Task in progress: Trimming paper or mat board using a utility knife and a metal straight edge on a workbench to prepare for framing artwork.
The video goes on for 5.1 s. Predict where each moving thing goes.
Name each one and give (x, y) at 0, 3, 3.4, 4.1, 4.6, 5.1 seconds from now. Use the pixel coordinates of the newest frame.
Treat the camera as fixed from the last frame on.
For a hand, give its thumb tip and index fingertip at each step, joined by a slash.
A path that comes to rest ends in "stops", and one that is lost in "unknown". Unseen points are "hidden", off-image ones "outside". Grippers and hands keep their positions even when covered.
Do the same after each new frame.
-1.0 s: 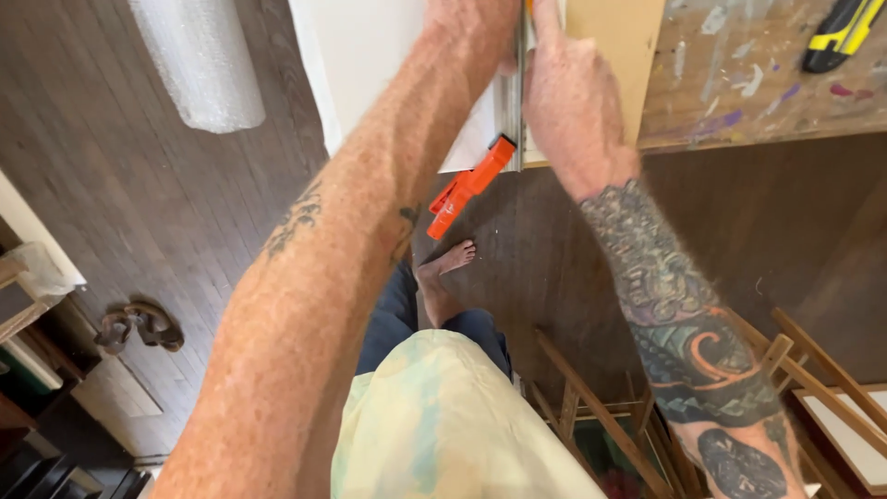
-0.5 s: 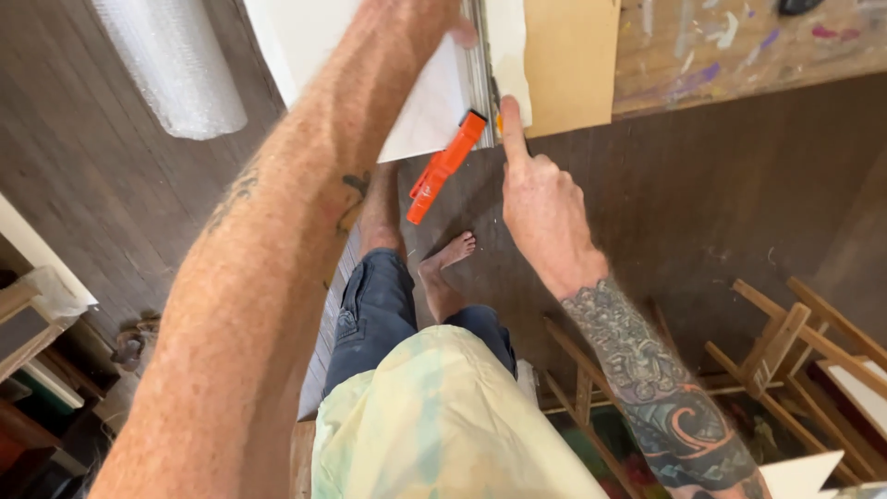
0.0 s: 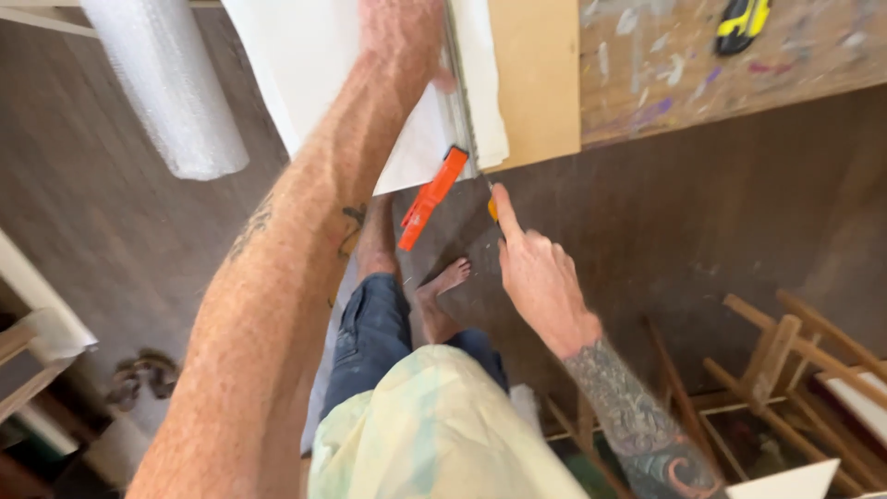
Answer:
orange and black utility knife: (495, 211) (528, 175) (501, 116) (665, 96) outside outside
white paper strip: (481, 76) (481, 76) outside outside outside outside
right hand: (509, 254)/(504, 193) (508, 194)/(531, 167) (472, 109)/(501, 101) (642, 59)/(681, 56) outside outside

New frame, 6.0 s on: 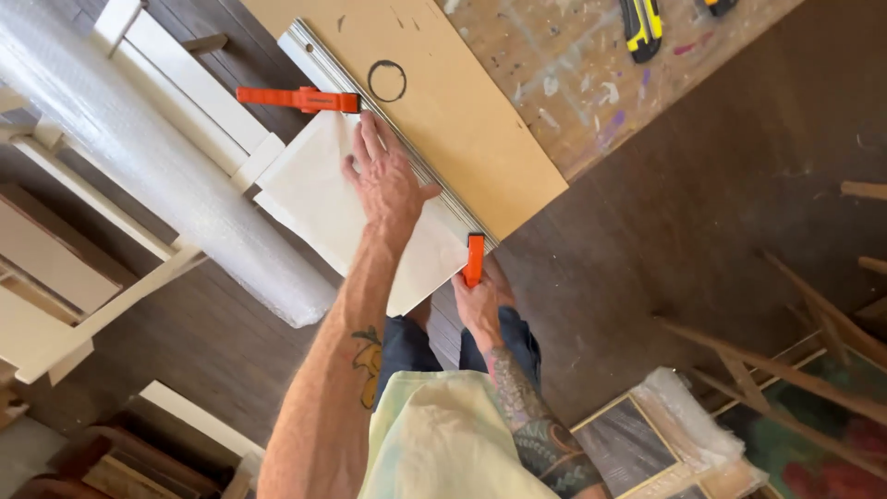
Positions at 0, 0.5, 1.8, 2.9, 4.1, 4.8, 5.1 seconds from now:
orange spring clamp: (474, 262) (573, 302) (597, 42) stops
orange spring clamp: (299, 100) (299, 100) (299, 100) (329, 114) hidden hidden hidden
metal straight edge: (389, 134) (389, 134) (382, 129) (380, 132) (366, 111) (362, 123) (355, 120)
painting of hanging clothes: (268, 205) (268, 205) (268, 205) (268, 205) (268, 205) (285, 222) (277, 221)
left hand: (438, 196)/(381, 120) (440, 193)/(382, 120) (402, 168)/(375, 120) (302, 130)/(296, 118) unknown
right hand: (454, 275)/(464, 275) (554, 316)/(576, 302) (415, 163)/(428, 152) (406, 162)/(417, 160) (400, 154)/(405, 155) (410, 165)/(415, 162) (394, 172)/(414, 154)

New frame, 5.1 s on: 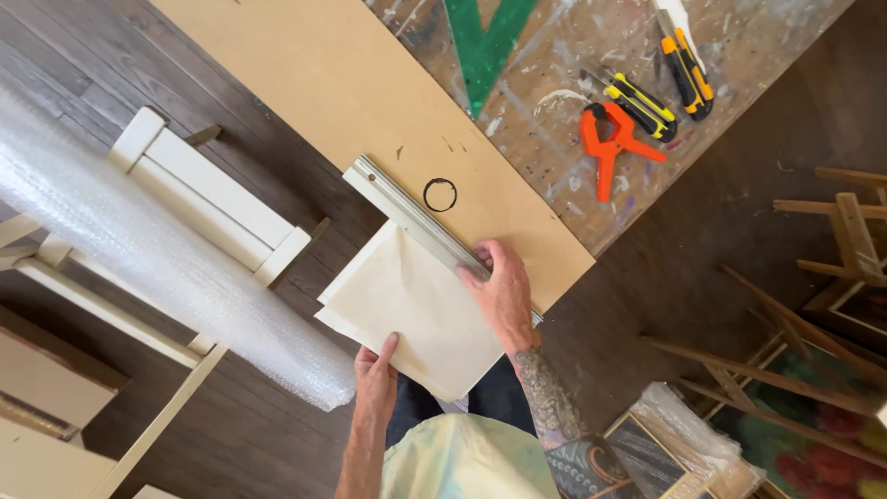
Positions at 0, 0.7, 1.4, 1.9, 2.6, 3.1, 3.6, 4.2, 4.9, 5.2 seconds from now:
metal straight edge: (442, 243) (435, 236) (468, 223) (408, 61) (352, 53) stops
blank cream paper sheet: (416, 312) (410, 314) (425, 310) (426, 303) (392, 295) (411, 288) (653, 331) (651, 374) (705, 361) (746, 301)
painting of hanging clothes: (330, 319) (327, 324) (333, 327) (338, 320) (286, 315) (329, 336) (335, 318) (289, 308) (340, 302) (424, 295)
left hand: (393, 335)/(392, 326) (388, 338)/(387, 330) (390, 342)/(389, 337) (388, 337)/(396, 323) (341, 330)/(354, 324) (325, 351)/(336, 345) (262, 396)/(278, 379) (177, 421)/(208, 380) (288, 430)/(293, 373) (449, 375)/(411, 347)
right hand: (458, 270)/(474, 253) (453, 284)/(465, 253) (491, 257)/(486, 237) (391, 73)/(388, 74) (396, 219)/(403, 201) (455, 262)/(463, 240) (706, 362)/(707, 337) (731, 409)/(724, 393) (798, 382)/(788, 371) (837, 306)/(832, 293)

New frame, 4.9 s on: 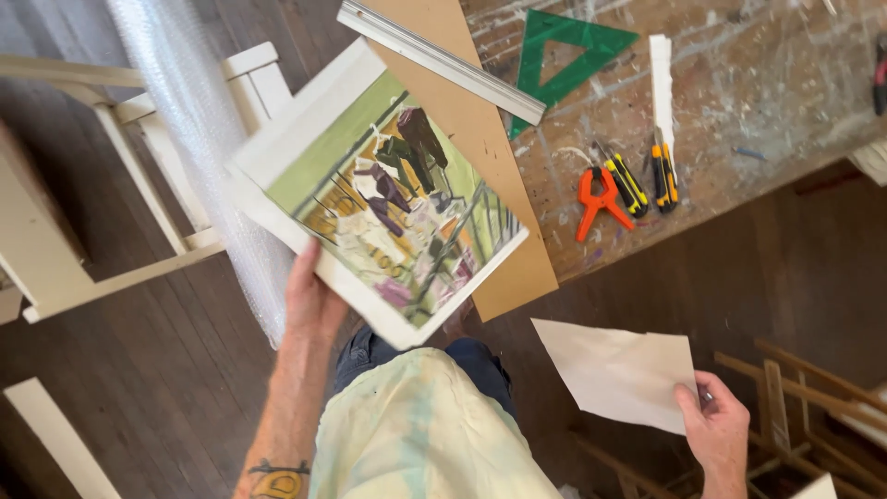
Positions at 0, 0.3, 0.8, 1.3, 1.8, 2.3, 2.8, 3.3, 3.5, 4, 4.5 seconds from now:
blank cream paper sheet: (619, 371) (666, 348) (531, 298) (461, 255) (453, 251) (452, 244) (453, 240) (452, 233) stops
painting of hanging clothes: (381, 197) (426, 242) (432, 254) (383, 270) (388, 274) (390, 264) stops
left hand: (323, 241)/(334, 219) (429, 294)/(406, 270) (448, 302)/(440, 292) (412, 316)/(437, 289) (397, 289)/(376, 285) (494, 231)/(480, 196) (496, 230)/(478, 193) (497, 224)/(480, 190) (496, 220)/(481, 188) (522, 248)/(498, 204) (521, 248)/(502, 205)
right hand: (680, 389)/(676, 381) (723, 358)/(722, 349) (581, 277)/(581, 258) (506, 237)/(507, 217) (500, 235)/(504, 220) (497, 230)/(501, 219) (506, 245)/(513, 222) (527, 268)/(538, 247) stops

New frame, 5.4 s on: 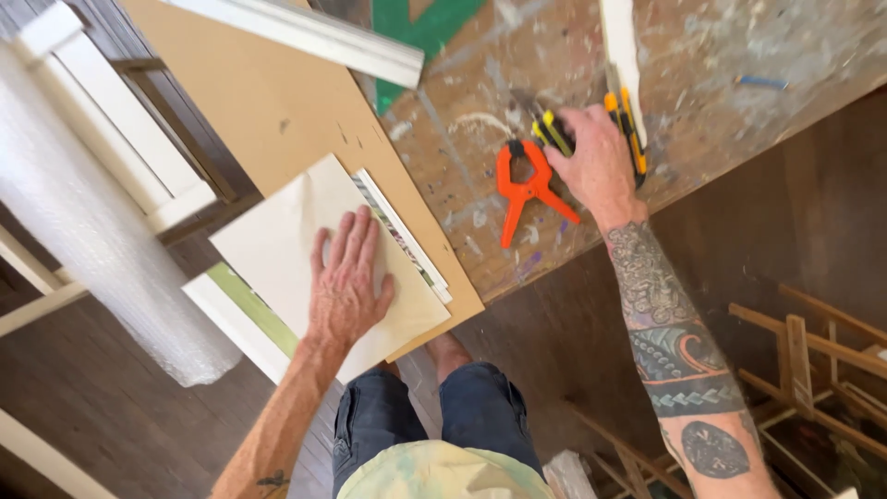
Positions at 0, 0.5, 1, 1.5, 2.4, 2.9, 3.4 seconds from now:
yellow and black utility knife: (554, 133) (535, 237) (719, 91) outside outside outside hidden
white paper strip: (619, 44) (619, 44) (619, 44) (619, 44) (620, 1) (600, 64) (600, 64)
right hand: (548, 153)/(557, 121) (538, 224)/(534, 200) (727, 92)/(721, 41) outside (632, 132)/(652, 112) (406, 299)/(423, 255) (408, 298)/(428, 260)

